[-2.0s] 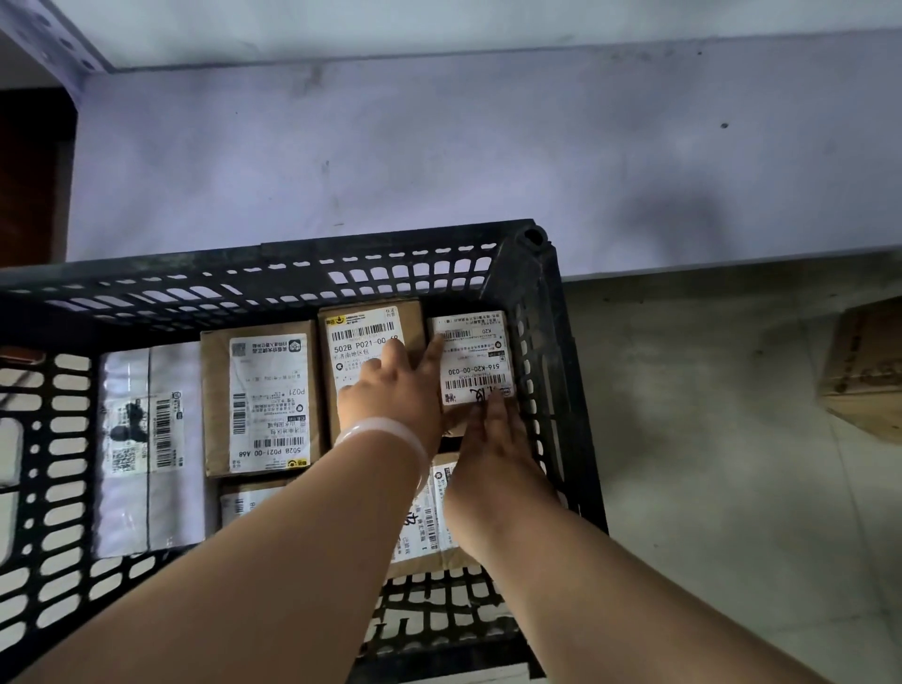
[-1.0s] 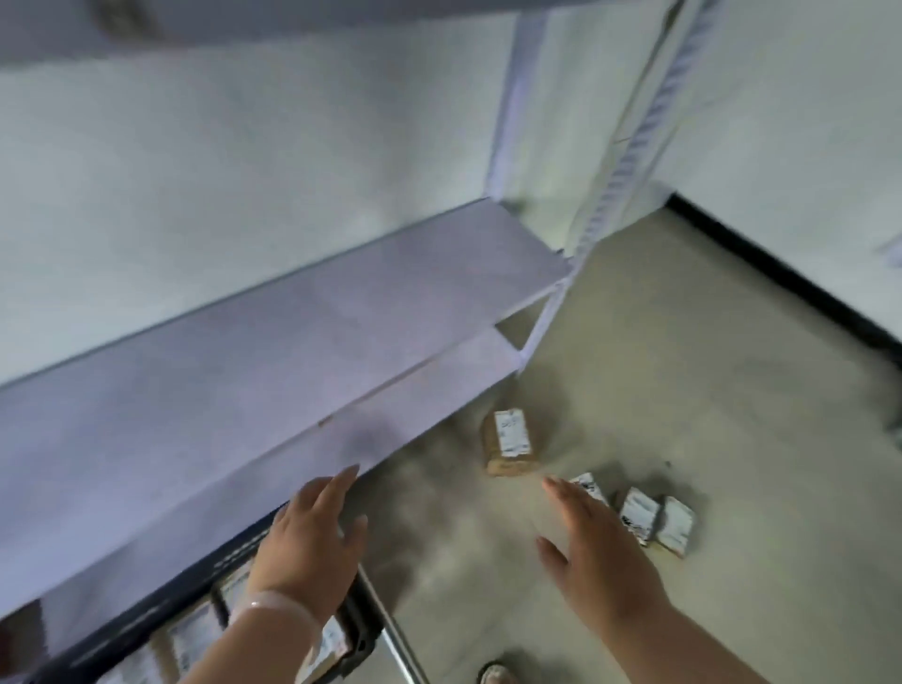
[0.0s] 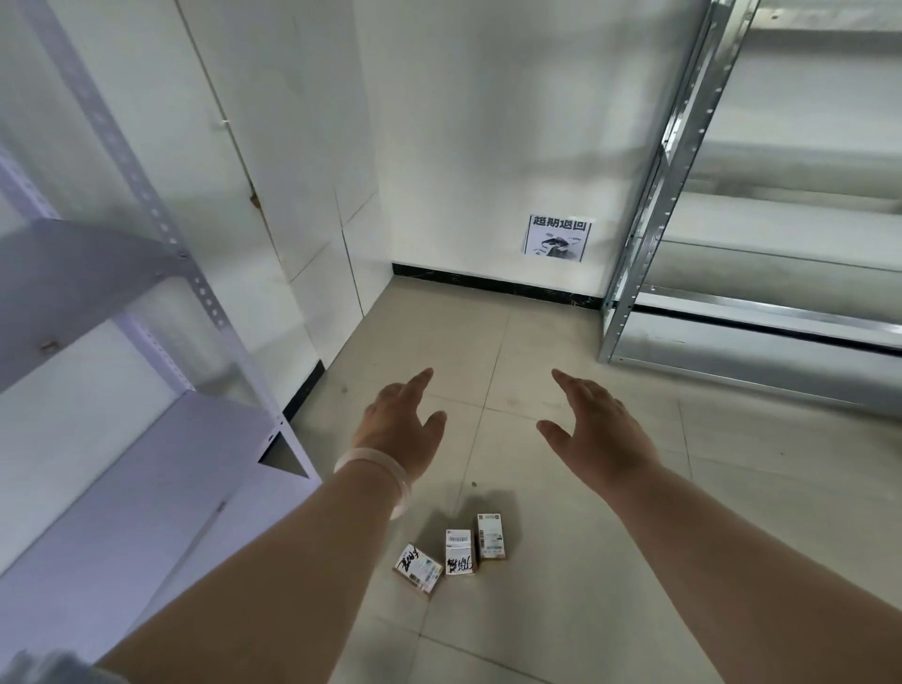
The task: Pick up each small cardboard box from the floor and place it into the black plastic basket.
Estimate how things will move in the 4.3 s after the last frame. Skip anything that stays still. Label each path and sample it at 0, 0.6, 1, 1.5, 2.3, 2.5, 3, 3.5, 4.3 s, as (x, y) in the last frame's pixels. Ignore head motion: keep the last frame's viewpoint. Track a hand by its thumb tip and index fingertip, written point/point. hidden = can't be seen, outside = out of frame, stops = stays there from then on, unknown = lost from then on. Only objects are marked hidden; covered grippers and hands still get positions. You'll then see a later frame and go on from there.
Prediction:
small cardboard box with red-logo label: (490, 536) (490, 536) (490, 536) (490, 536) (488, 540) (491, 541) (517, 571) (507, 512) (386, 269)
left hand: (440, 402)/(426, 357) (443, 333)/(430, 307) (453, 328)/(440, 308) (463, 417)/(447, 402) (491, 558)/(483, 559) (492, 555)/(477, 550) (503, 567)/(486, 561) (495, 512)/(479, 493) (359, 279)/(342, 244)
right hand: (543, 412)/(559, 359) (502, 344)/(513, 308) (506, 334)/(511, 306) (515, 398)/(511, 378) (489, 529)/(468, 517) (495, 536)/(474, 521) (522, 559)/(522, 546) (508, 502)/(506, 491) (398, 256)/(397, 238)

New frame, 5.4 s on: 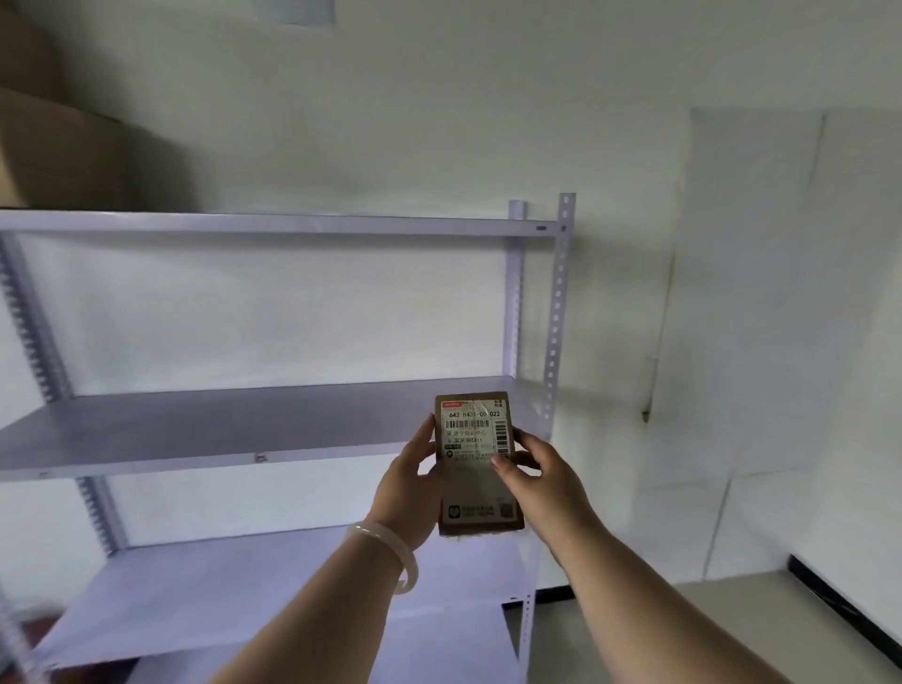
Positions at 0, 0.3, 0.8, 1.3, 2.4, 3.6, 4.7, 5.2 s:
small cardboard box with red-logo label: (476, 463) (293, 461) (1, 523) (11, 524) (72, 635) outside outside outside
left hand: (435, 458)/(435, 407) (265, 464)/(264, 406) outside outside (80, 658)/(92, 626) outside outside/(205, 662) (250, 531)/(262, 502)
right hand: (489, 448)/(497, 419) (323, 444)/(340, 412) (28, 507)/(67, 472) (40, 509)/(75, 488) (113, 648)/(143, 633) outside (228, 683)/(253, 654) (273, 531)/(297, 504)

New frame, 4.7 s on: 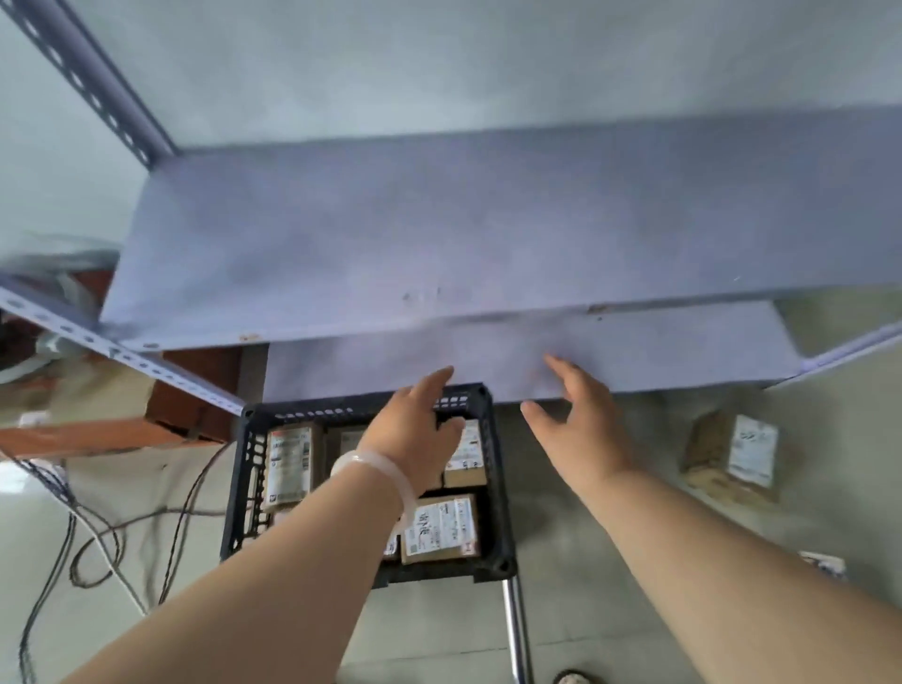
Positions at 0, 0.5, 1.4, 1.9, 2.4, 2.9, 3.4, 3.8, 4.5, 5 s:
small cardboard box with purple logo, marked 5686: hidden hidden (898, 659) (898, 659) (898, 659) (898, 659) outside outside outside hidden

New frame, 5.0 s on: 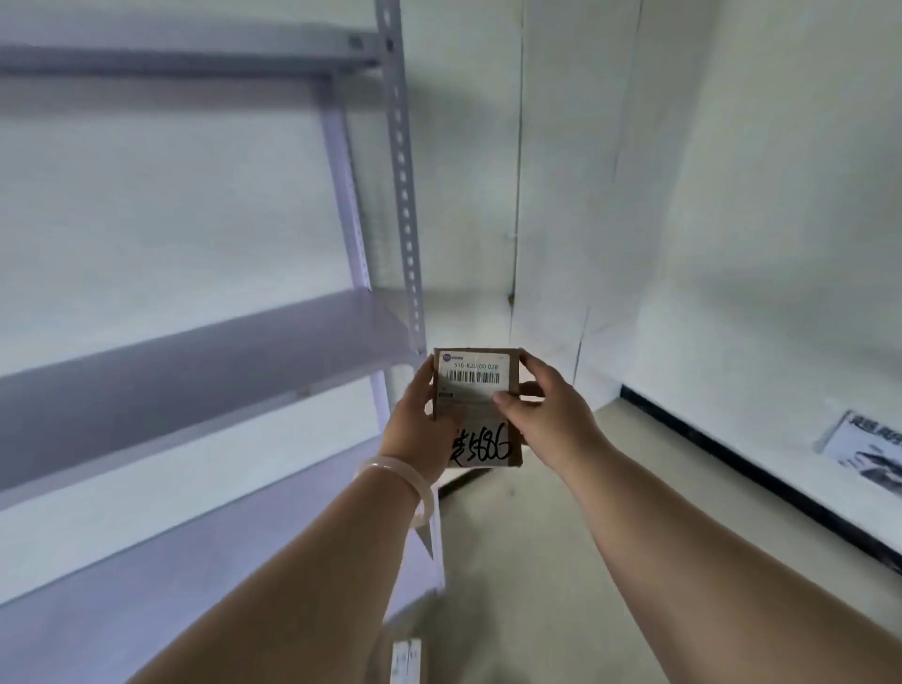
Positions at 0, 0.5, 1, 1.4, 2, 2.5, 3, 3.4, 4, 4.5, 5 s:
small cardboard box with purple logo, marked 5686: (476, 408) (321, 408) outside hidden hidden outside outside outside outside outside outside
left hand: (443, 411)/(446, 353) (264, 409)/(252, 310) outside unknown
right hand: (495, 391)/(517, 345) (351, 353)/(374, 279) outside unknown

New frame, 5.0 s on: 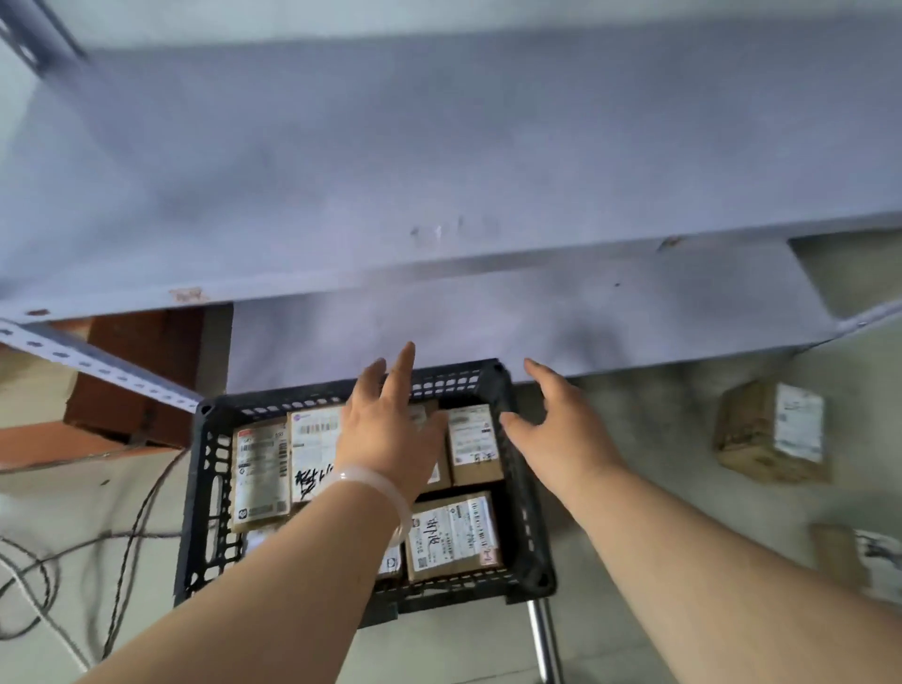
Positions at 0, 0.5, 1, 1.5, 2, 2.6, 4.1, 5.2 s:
small cardboard box with bold handwritten Chinese characters: (865, 564) (865, 564) (865, 564) (865, 564) (865, 564) (865, 564) (884, 574) hidden

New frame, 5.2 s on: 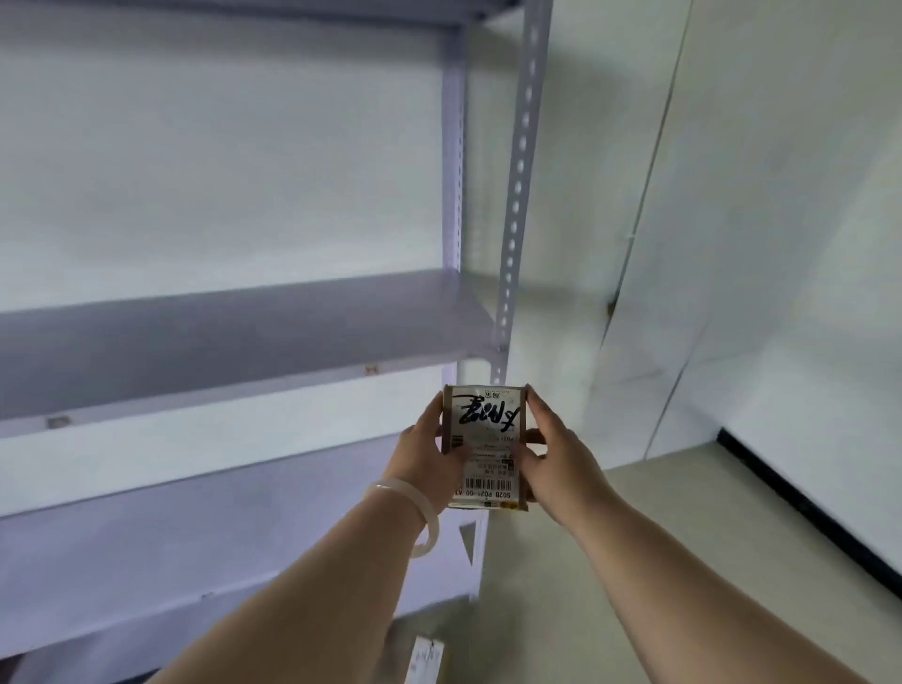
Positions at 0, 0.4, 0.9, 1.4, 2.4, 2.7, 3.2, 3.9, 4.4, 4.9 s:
small cardboard box with bold handwritten Chinese characters: (485, 447) (307, 335) outside outside outside outside outside outside outside outside
left hand: (457, 444)/(456, 388) (284, 340)/(286, 265) outside outside outside outside outside outside outside outside
right hand: (512, 437)/(525, 379) (370, 323)/(379, 238) outside outside outside outside outside outside outside outside

